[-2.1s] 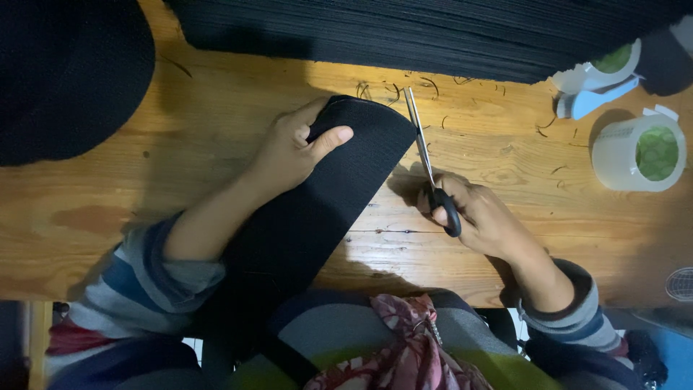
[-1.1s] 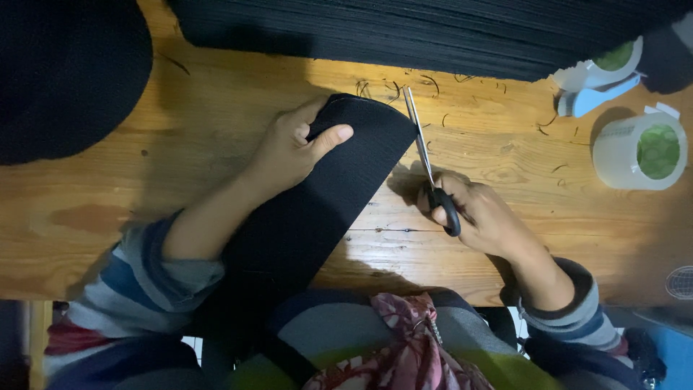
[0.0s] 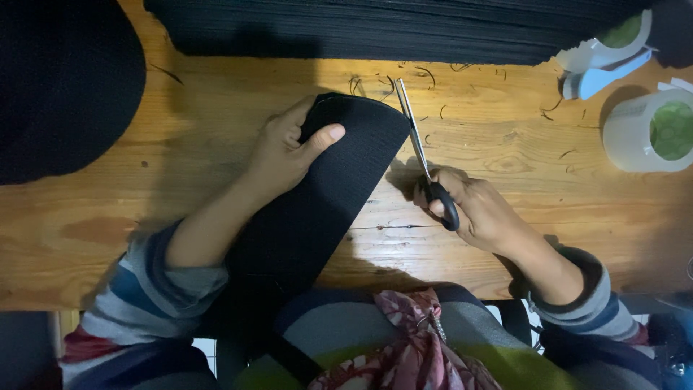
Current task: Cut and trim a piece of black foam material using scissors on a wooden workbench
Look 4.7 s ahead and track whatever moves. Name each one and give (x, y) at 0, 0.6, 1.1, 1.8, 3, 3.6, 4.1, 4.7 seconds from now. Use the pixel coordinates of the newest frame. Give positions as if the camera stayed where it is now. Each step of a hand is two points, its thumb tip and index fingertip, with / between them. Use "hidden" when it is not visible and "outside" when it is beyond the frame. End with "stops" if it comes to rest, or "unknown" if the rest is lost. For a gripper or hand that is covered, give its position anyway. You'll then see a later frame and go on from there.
black foam strip with cut-out logo: (284, 245) (284, 245) (283, 245) (283, 245) (283, 246) (283, 246) (282, 246) (279, 259)

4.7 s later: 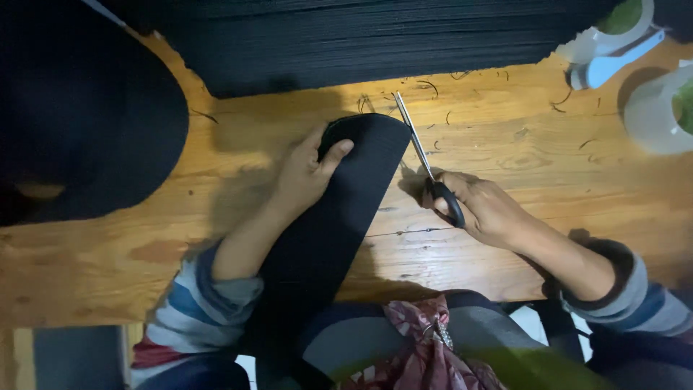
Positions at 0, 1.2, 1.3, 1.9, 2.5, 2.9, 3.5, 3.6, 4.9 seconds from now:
black-handled scissors: (430, 175) (432, 177) (432, 176) (434, 171) (441, 161) (432, 175) stops
right hand: (432, 202)/(443, 203) (433, 204)/(448, 202) (435, 202)/(449, 202) (434, 199)/(451, 201) (440, 188)/(451, 193) (433, 203)/(445, 203) (431, 202)/(444, 205) (429, 201)/(443, 204) (426, 200)/(440, 195)

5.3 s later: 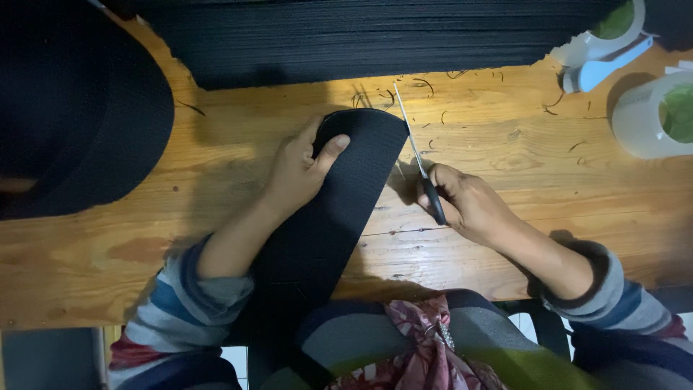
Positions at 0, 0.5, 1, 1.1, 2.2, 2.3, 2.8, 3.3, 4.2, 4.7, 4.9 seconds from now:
black-handled scissors: (422, 171) (427, 158) (424, 171) (424, 170) (428, 164) (425, 170) (423, 169) (424, 169) (422, 168) (422, 165) (421, 160)
right hand: (416, 198)/(432, 195) (426, 188)/(437, 190) (421, 202)/(434, 195) (423, 200)/(435, 196) (428, 195)/(438, 193) (422, 200)/(433, 196) (422, 198)/(431, 197) (422, 202)/(434, 197) (417, 200)/(431, 194) (416, 197)/(429, 193) (420, 188)/(433, 188)

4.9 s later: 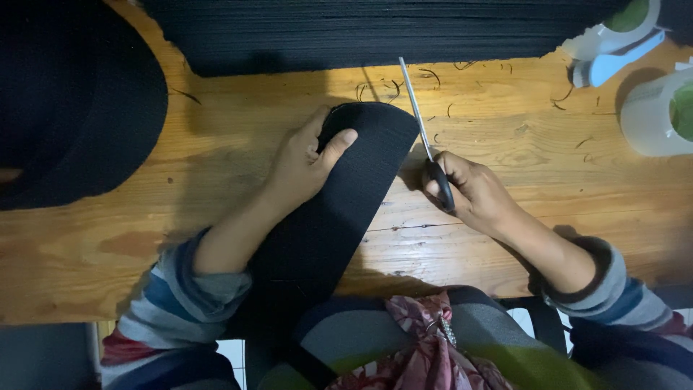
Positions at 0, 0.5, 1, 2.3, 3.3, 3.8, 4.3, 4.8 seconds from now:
black-handled scissors: (429, 154) (445, 147) (485, 103) (521, 88) stops
black foam strip with cut-out logo: (299, 261) (299, 261) (296, 263) (312, 269) (398, 219) (424, 136) (411, 127) (409, 126)
left hand: (354, 131)/(344, 118) (355, 125)/(348, 117) (355, 134)/(351, 109) (381, 156)/(363, 119) (347, 228)/(362, 159) (272, 138)/(264, 106) (244, 115)/(222, 73) (225, 96)/(217, 85)
right hand: (426, 183)/(438, 183) (441, 176)/(451, 171) (508, 132)/(528, 99) (434, 151)/(435, 129) (533, 108)/(533, 116) (590, 88)/(588, 94) (583, 97)/(590, 81) (564, 115)/(576, 109)

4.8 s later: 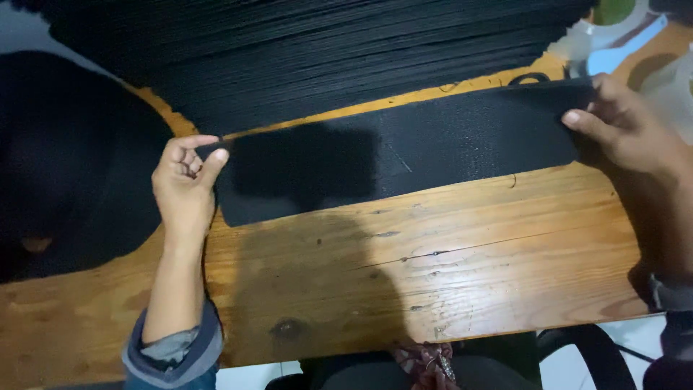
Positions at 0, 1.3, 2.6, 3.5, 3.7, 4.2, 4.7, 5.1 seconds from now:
black foam strip with cut-out logo: (398, 152) (400, 162) (357, 164) (315, 122) (286, 133) (265, 178) (328, 143) (330, 179)
left hand: (221, 151)/(214, 142) (226, 187)/(237, 148) (373, 83)/(364, 63) (111, 55)/(65, 23) (54, 124)/(52, 73) (105, 166)/(135, 108) (52, 173)/(28, 118) (125, 161)/(123, 136)
right hand: (567, 116)/(579, 107) (575, 98)/(575, 80) (503, 118)/(485, 92) (430, 233)/(424, 201) (479, 195)/(455, 175) (478, 200)/(467, 191) (497, 183)/(501, 171) (487, 179)/(482, 116)

